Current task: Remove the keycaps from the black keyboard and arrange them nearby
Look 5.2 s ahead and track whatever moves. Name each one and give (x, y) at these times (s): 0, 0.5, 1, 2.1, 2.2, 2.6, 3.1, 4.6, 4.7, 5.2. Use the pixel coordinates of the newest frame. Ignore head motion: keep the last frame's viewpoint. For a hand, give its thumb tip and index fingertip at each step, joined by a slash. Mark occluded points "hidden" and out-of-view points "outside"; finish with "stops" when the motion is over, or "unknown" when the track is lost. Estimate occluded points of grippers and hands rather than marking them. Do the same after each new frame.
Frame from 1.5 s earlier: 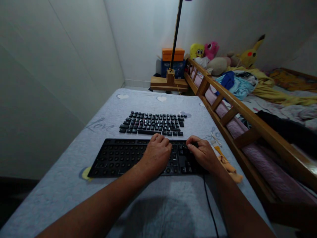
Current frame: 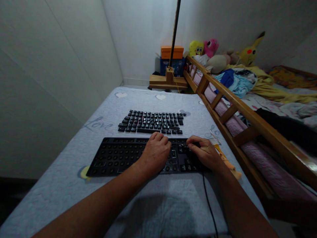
wire keycap puller with black handle: (198, 144) (195, 146) (192, 145) (192, 139) (193, 138) (194, 137) (191, 142) (195, 119) stops
black keycap: hidden hidden hidden (180, 144) (180, 144) (180, 144) (176, 147) (191, 123) stops
left hand: (169, 148)/(168, 149) (168, 148)/(169, 149) (169, 148)/(168, 149) (169, 148)/(168, 149) (169, 148)/(169, 149) (172, 150)/(170, 148) (176, 152)/(176, 148) (167, 146)/(171, 141) stops
right hand: (189, 144)/(187, 147) (186, 146)/(183, 150) (184, 146)/(183, 148) (183, 143)/(183, 142) (183, 142)/(184, 141) (184, 141)/(185, 140) (181, 147)/(179, 147) (192, 125)/(191, 123) stops

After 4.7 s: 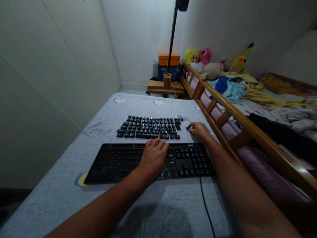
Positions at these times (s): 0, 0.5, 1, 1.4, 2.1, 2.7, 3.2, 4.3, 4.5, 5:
wire keycap puller with black handle: (192, 124) (192, 123) (193, 124) (206, 137) (198, 149) (198, 150) (195, 150) (194, 143) (194, 142) (191, 145)
left hand: (165, 152)/(169, 146) (165, 151)/(169, 147) (165, 151)/(169, 146) (164, 152)/(169, 147) (165, 151)/(169, 147) (165, 151)/(169, 147) (165, 151)/(169, 147) (166, 151)/(169, 149) (166, 151)/(168, 149) (174, 155)/(173, 145)
right hand: (189, 130)/(188, 128) (189, 130)/(188, 127) (190, 130)/(189, 127) (211, 127)/(199, 133) (188, 150)/(190, 151) (190, 150)/(190, 153) (187, 152)/(186, 152) (186, 148)/(185, 147) (187, 147)/(186, 146) (182, 149)/(181, 148)

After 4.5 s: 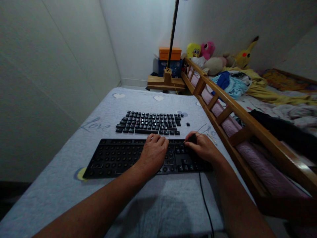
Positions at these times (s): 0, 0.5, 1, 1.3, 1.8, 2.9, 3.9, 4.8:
wire keycap puller with black handle: (194, 138) (191, 140) (192, 143) (188, 147) (188, 145) (193, 120) (193, 120) (207, 117)
black keycap: (182, 145) (177, 145) (176, 146) (176, 145) (178, 143) (191, 124) stops
left hand: (166, 147)/(168, 145) (174, 151)/(173, 141) (173, 151)/(174, 148) (174, 150)/(174, 146) (173, 150)/(174, 143) (165, 147)/(169, 143) stops
right hand: (186, 143)/(186, 142) (181, 145)/(181, 144) (184, 146)/(183, 148) (181, 146)/(174, 143) (181, 146)/(178, 144) (193, 126)/(192, 124) (193, 126)/(191, 123) (202, 117)/(198, 119)

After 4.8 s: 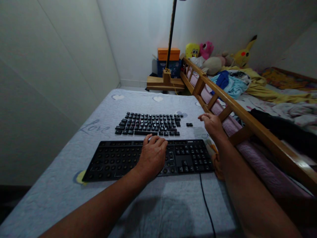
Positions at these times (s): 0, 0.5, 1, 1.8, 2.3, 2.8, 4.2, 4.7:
wire keycap puller with black handle: (207, 117) (202, 142) (197, 149) (197, 148) (198, 147) (199, 147) (198, 143) (198, 138)
right hand: (202, 117)/(197, 119) (194, 141)/(194, 145) (189, 150)/(189, 153) (189, 148)/(189, 152) (191, 146)/(192, 151) (191, 146)/(192, 150) (190, 146)/(190, 146) (190, 144)/(190, 143)

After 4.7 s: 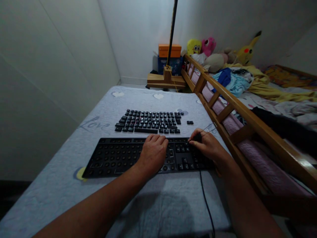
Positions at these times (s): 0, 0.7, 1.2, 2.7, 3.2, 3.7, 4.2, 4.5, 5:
wire keycap puller with black handle: (199, 136) (192, 143) (192, 144) (203, 120) (199, 120) stops
black keycap: (186, 144) (178, 146) (172, 148) (197, 123) stops
left hand: (166, 147)/(168, 144) (175, 151)/(175, 143) (174, 150)/(174, 148) (169, 149)/(171, 140) stops
right hand: (191, 142)/(191, 141) (182, 146)/(181, 147) (184, 147)/(184, 147) (199, 124)/(198, 123) (197, 125)/(196, 122) (196, 123)/(194, 121) stops

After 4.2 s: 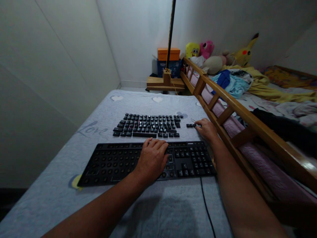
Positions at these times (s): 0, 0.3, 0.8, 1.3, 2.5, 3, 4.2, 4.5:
wire keycap puller with black handle: (197, 122) (197, 122) (197, 123) (196, 123) (200, 149) (193, 154) stops
right hand: (196, 127)/(194, 125) (196, 127)/(194, 124) (196, 127)/(194, 124) (196, 127)/(194, 124) (192, 142)/(193, 152) (182, 157)/(184, 155) stops

